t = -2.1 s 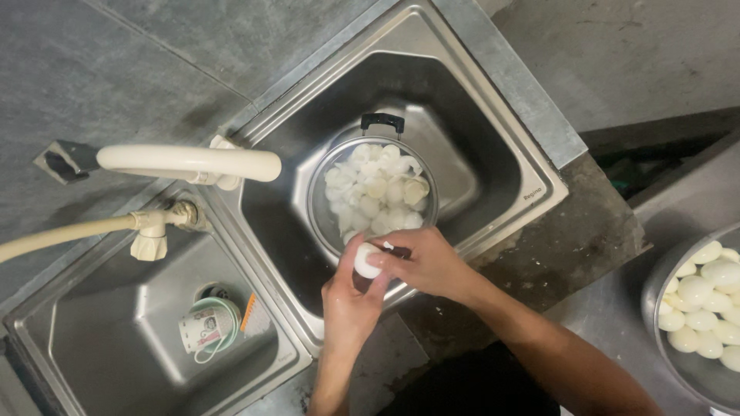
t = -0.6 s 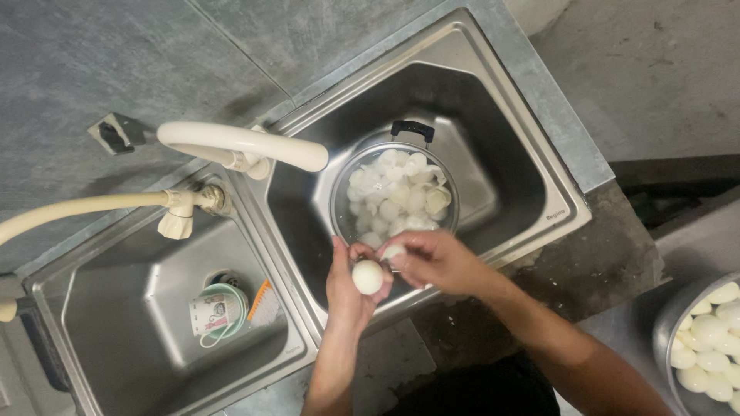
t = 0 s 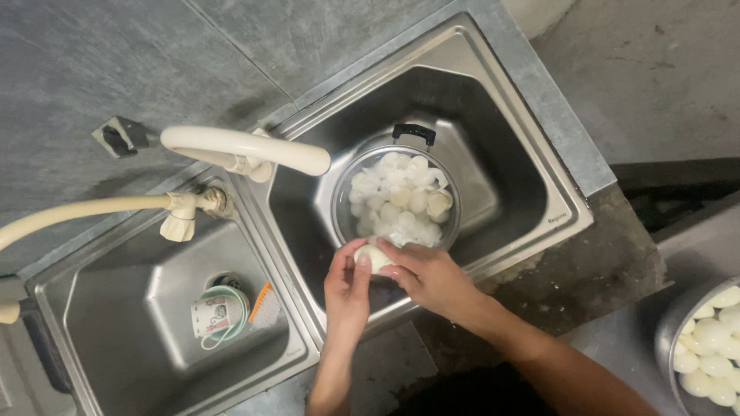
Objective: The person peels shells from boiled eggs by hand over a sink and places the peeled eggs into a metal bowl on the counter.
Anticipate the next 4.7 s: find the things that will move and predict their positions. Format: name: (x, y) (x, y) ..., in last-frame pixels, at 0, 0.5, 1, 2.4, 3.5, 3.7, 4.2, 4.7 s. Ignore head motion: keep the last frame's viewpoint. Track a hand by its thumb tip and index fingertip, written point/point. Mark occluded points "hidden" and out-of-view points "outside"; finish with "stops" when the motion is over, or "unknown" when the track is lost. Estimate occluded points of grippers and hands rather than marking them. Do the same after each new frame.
white boiled egg: (371, 258) (360, 255) (362, 250) (724, 306) (551, 282) (547, 283) hidden hidden
left hand: (366, 256)/(367, 241) (339, 243)/(359, 237) (343, 244)/(355, 237) (366, 205)/(349, 208) (573, 312)/(567, 274) (527, 290)/(527, 281) (367, 221)/(363, 216) (380, 229)/(364, 207)
right hand: (387, 273)/(380, 240) (412, 238)/(416, 208) (393, 238)/(394, 234) (725, 294)/(730, 314) (571, 272)/(528, 270) (576, 264)/(527, 273) outside (410, 254)/(405, 229)

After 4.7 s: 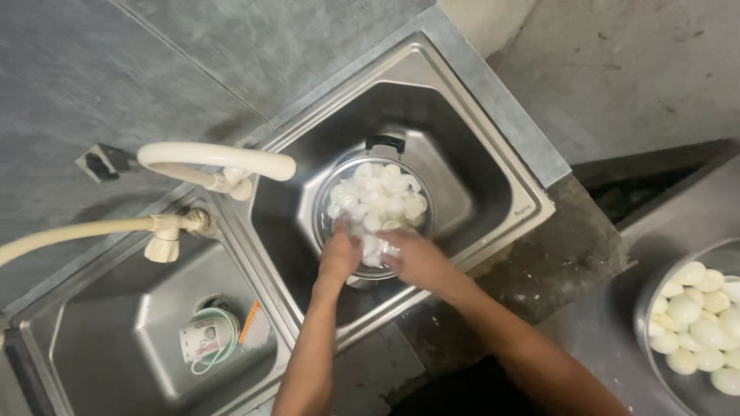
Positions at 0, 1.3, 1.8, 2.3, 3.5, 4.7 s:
white boiled egg: hidden (361, 258) (359, 258) (354, 258) (337, 250) (347, 261)
left hand: (356, 237)/(339, 217) (375, 268)/(350, 235) (375, 269)/(349, 239) (368, 273)/(345, 243) (310, 235)/(334, 233) (316, 236)/(354, 231)
right hand: (382, 256)/(376, 233) (368, 260)/(361, 240) (370, 251)/(364, 250) (375, 244)/(373, 239) (387, 227)/(392, 221) (371, 249)/(371, 219)

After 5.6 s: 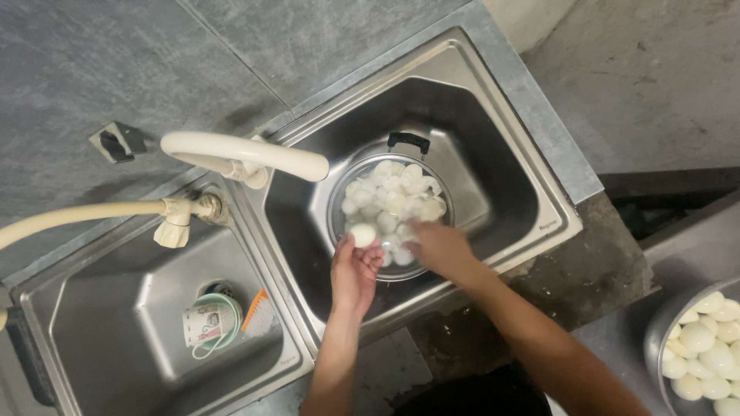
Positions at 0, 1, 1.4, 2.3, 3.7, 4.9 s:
white boiled egg: (362, 235) (400, 243) (640, 275) hidden hidden hidden
white boiled egg: hidden hidden (386, 250) (375, 259) (391, 265) (379, 280)
left hand: (348, 235)/(360, 232) (371, 229)/(363, 221) (391, 253)/(377, 243) (377, 280)/(356, 247) (403, 280)/(382, 247) (345, 255)/(380, 258)
right hand: (405, 246)/(410, 226) (397, 252)/(398, 229) (627, 267)/(623, 261) (376, 262)/(371, 245) (406, 262)/(395, 254) (381, 288)/(367, 259)

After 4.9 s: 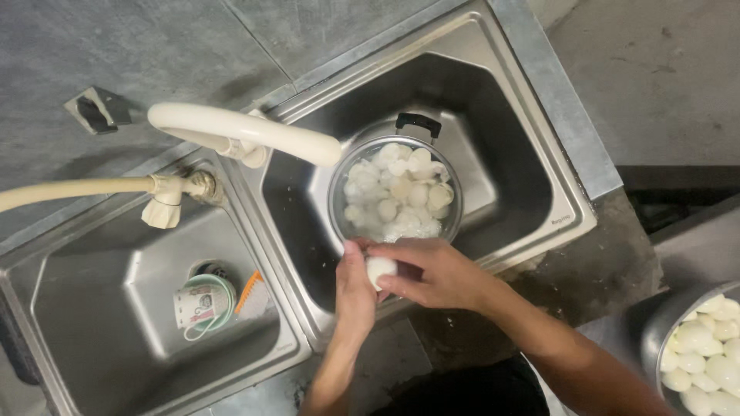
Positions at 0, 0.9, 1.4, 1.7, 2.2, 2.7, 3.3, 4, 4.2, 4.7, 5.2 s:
white boiled egg: (380, 272) (378, 245) (371, 250) (379, 243) hidden hidden hidden hidden hidden hidden hidden
left hand: (345, 243)/(382, 247) (376, 249)/(376, 232) (352, 238)/(374, 226) (358, 235)/(383, 239) (391, 197)/(362, 176) (362, 196)/(346, 182) (353, 218)/(341, 201) (373, 256)/(362, 226) (403, 276)/(370, 234) (408, 278)/(382, 233) (405, 281)/(386, 240)
right hand: (384, 281)/(370, 249) (388, 266)/(384, 229) (422, 245)/(409, 226) (381, 267)/(377, 225) (386, 241)/(388, 226) (713, 299)/(700, 307) (402, 220)/(398, 198) (398, 266)/(382, 239) (399, 254)/(386, 244) (406, 256)/(395, 246) (408, 251)/(396, 250)

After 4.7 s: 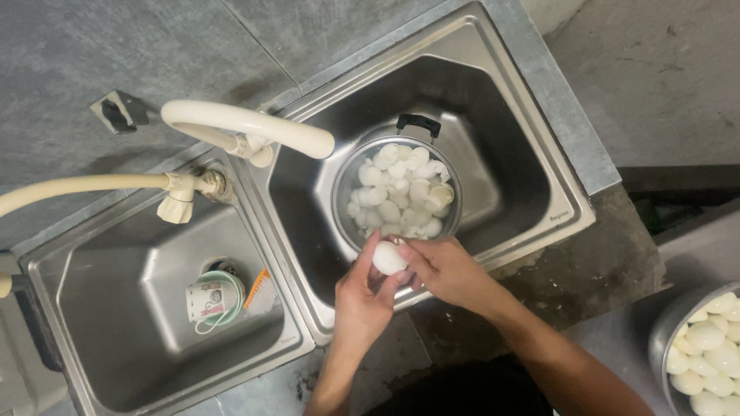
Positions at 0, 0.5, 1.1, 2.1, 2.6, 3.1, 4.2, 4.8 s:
white boiled egg: (388, 258) (388, 259) (355, 259) (363, 249) (366, 257) (375, 259) (390, 215) (609, 254)
left hand: (402, 274)/(377, 230) (400, 277)/(381, 237) (316, 239)/(356, 229) (333, 243)/(359, 234) (328, 239)/(365, 242) (336, 240)/(369, 226) (370, 196)/(377, 210) (381, 214)/(367, 198)
right hand: (399, 252)/(389, 242) (401, 247)/(390, 247) (388, 244)/(385, 223) (369, 273)/(370, 227) (388, 267)/(373, 237) (382, 270)/(373, 234) (389, 236)/(388, 208) (594, 259)/(595, 251)

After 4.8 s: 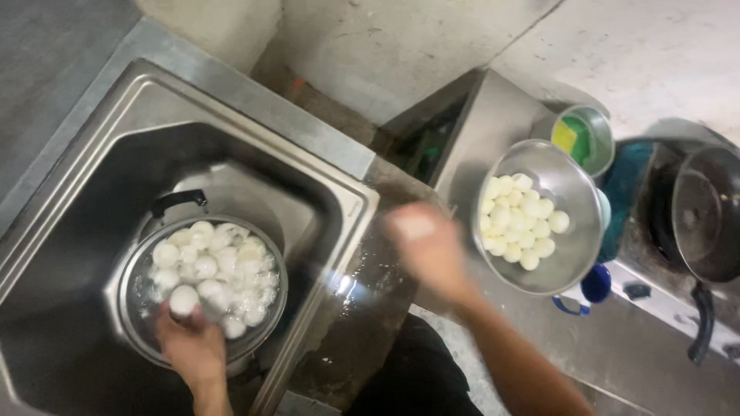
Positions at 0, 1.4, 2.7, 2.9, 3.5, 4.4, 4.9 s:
white boiled egg: (184, 300) (209, 364) (185, 386) (195, 390) (173, 395) (191, 383) (180, 370)
left hand: (206, 305)/(182, 298) (236, 364)/(181, 349) (120, 405)/(180, 349) (126, 399)/(179, 347) (128, 392)/(161, 377) (135, 379)/(177, 344) (154, 376)/(164, 350)
right hand: (406, 237)/(405, 228) (214, 360)/(201, 341) (199, 393)/(173, 352) outside/(156, 389) (197, 377)/(185, 318) (209, 379)/(182, 339) (222, 340)/(216, 335)

